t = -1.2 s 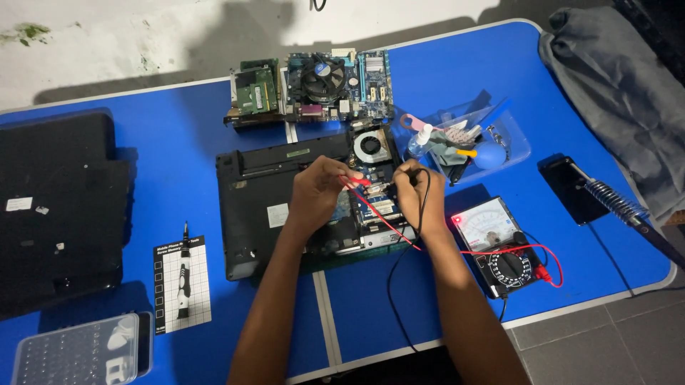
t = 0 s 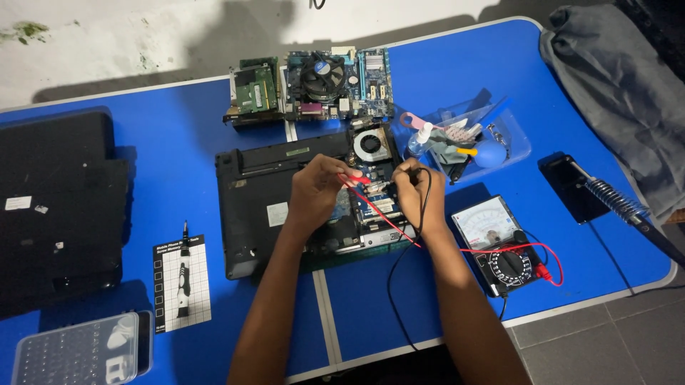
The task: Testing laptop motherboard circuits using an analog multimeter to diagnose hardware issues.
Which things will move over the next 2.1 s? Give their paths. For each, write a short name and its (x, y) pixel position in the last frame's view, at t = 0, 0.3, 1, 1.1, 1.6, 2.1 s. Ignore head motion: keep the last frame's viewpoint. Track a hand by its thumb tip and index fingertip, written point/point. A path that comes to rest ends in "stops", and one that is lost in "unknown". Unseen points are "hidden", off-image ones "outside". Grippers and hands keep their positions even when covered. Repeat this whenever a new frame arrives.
right hand: (401, 174)/(399, 184) (400, 172)/(398, 183) (399, 173)/(395, 183) (399, 173)/(397, 183) (395, 175)/(392, 184) (387, 170)/(386, 184)

